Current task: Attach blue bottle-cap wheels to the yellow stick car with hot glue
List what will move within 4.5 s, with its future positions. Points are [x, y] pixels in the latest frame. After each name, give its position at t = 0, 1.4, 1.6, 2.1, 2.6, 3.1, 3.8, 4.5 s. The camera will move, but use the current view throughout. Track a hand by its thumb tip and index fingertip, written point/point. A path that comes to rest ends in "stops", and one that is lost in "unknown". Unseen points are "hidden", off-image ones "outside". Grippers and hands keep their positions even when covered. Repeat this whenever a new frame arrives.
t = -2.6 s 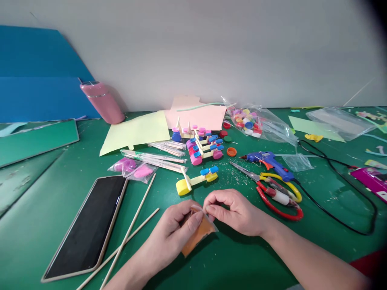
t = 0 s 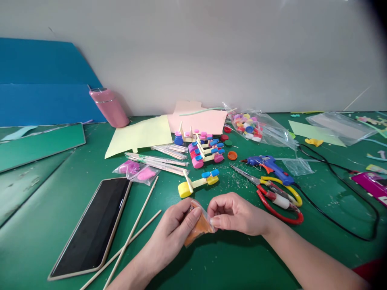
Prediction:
small clear bag of orange clay: [200, 226] [201, 230] [201, 231] [201, 231] [203, 227] [200, 217] [203, 225] [202, 229]
left hand: [202, 208]/[204, 222] [205, 212]/[205, 228] [204, 210]/[204, 228] [204, 211]/[204, 228] [202, 211]/[207, 210] [204, 221]/[200, 233] [205, 215]/[202, 229] [204, 212]/[202, 226]
right hand: [211, 223]/[212, 226] [209, 220]/[209, 224] [208, 220]/[209, 224] [207, 219]/[209, 224] [209, 216]/[212, 222] [207, 215]/[211, 222] [206, 219]/[209, 224] [205, 221]/[209, 225]

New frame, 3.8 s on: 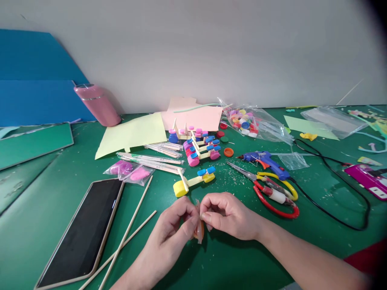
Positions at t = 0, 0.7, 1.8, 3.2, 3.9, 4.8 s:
small clear bag of orange clay: [198, 226] [197, 229] [198, 219] [190, 202] [189, 203] [192, 204]
left hand: [201, 214]/[197, 229] [199, 211]/[197, 227] [198, 216]/[196, 233] [199, 220]/[206, 222] [199, 218]/[203, 226] [197, 214]/[194, 235]
right hand: [202, 218]/[205, 224] [200, 221]/[205, 225] [204, 216]/[209, 225] [203, 214]/[209, 223] [204, 216]/[211, 223] [204, 219]/[212, 228]

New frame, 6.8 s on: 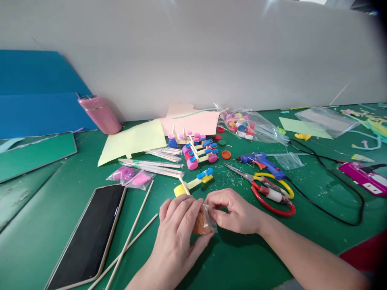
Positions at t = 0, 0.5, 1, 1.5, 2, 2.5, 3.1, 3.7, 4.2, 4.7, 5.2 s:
small clear bag of orange clay: [203, 220] [194, 217] [192, 215] [189, 214] [186, 213] [186, 214] [187, 216] [186, 214] [189, 219] [191, 223] [188, 222]
left hand: [206, 227]/[206, 203] [203, 220]/[196, 199] [198, 215]/[192, 197] [195, 215]/[189, 197] [191, 215]/[188, 198] [194, 217]/[189, 201] [193, 217]/[190, 201] [197, 217]/[191, 203] [197, 219]/[195, 204] [196, 223]/[193, 205] [197, 221]/[193, 219]
right hand: [213, 214]/[219, 222] [211, 201]/[212, 207] [204, 215]/[204, 222] [205, 205]/[202, 209] [201, 208]/[189, 198] [200, 208]/[189, 199] [199, 215]/[190, 208] [201, 217]/[191, 208] [202, 219]/[190, 206] [203, 231]/[200, 224] [199, 227]/[190, 212]

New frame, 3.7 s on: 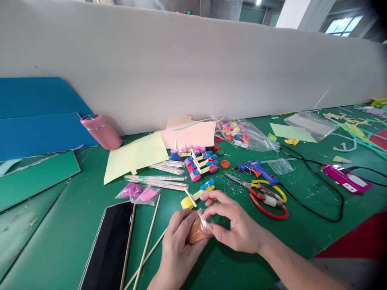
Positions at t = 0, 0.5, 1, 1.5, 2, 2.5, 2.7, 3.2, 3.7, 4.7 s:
small clear bag of orange clay: [198, 228] [201, 231] [202, 235] [200, 234] [200, 232] [201, 241] [199, 238] [202, 234] stops
left hand: [208, 229]/[202, 217] [207, 230]/[205, 218] [206, 234]/[203, 218] [206, 232]/[203, 230] [206, 233]/[201, 233] [212, 253]/[202, 250] [214, 249]/[200, 247] [205, 231]/[202, 231] [205, 230]/[203, 229] [206, 229]/[201, 238]
right hand: [211, 229]/[202, 222] [212, 231]/[201, 220] [214, 241]/[210, 235] [211, 238]/[201, 226] [210, 239]/[199, 224] [211, 252]/[204, 242] [210, 247]/[205, 240] [207, 236]/[200, 229] [209, 236]/[206, 235] [213, 232]/[207, 233]

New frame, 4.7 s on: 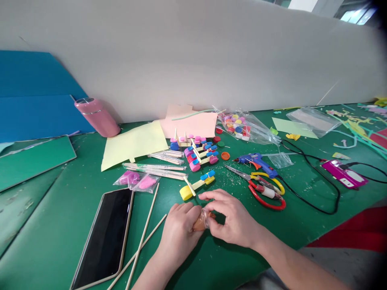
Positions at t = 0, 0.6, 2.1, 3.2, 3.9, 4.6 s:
small clear bag of orange clay: [202, 221] [197, 216] [196, 222] [195, 218] stops
small lump of orange clay: hidden [211, 208] [209, 212] [222, 220] [222, 222] [217, 222]
left hand: [203, 216]/[199, 225] [208, 216]/[199, 223] [206, 218]/[198, 230] [211, 223]/[200, 221] [209, 222]/[203, 221] [205, 223]/[199, 218]
right hand: [211, 219]/[205, 220] [216, 206]/[207, 203] [213, 205]/[212, 203] [212, 224]/[198, 218] [210, 226]/[199, 218] [203, 225]/[199, 224]

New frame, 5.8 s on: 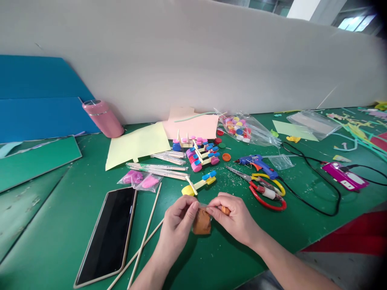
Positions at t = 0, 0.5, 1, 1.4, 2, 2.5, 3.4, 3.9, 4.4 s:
small clear bag of orange clay: [202, 222] [202, 221] [196, 231] [196, 232] [196, 238] [202, 214] [206, 217] [202, 215] [203, 212]
small lump of orange clay: [225, 210] [228, 211] [218, 213] [218, 218] [217, 236] [221, 223] [235, 223] [230, 230] [229, 219]
left hand: [198, 203]/[200, 210] [200, 203]/[205, 209] [195, 199]/[198, 212] [197, 199]/[198, 214] [201, 203]/[201, 217] [216, 220]/[211, 201] [216, 226]/[210, 207] [214, 219]/[210, 208] [212, 221]/[206, 199]
right hand: [208, 209]/[208, 214] [211, 211]/[207, 208] [215, 199]/[206, 202] [212, 207]/[210, 217] [205, 225]/[206, 232] [213, 210]/[214, 219] [222, 220]/[208, 216] [215, 228]/[209, 230] [213, 215]/[219, 226]

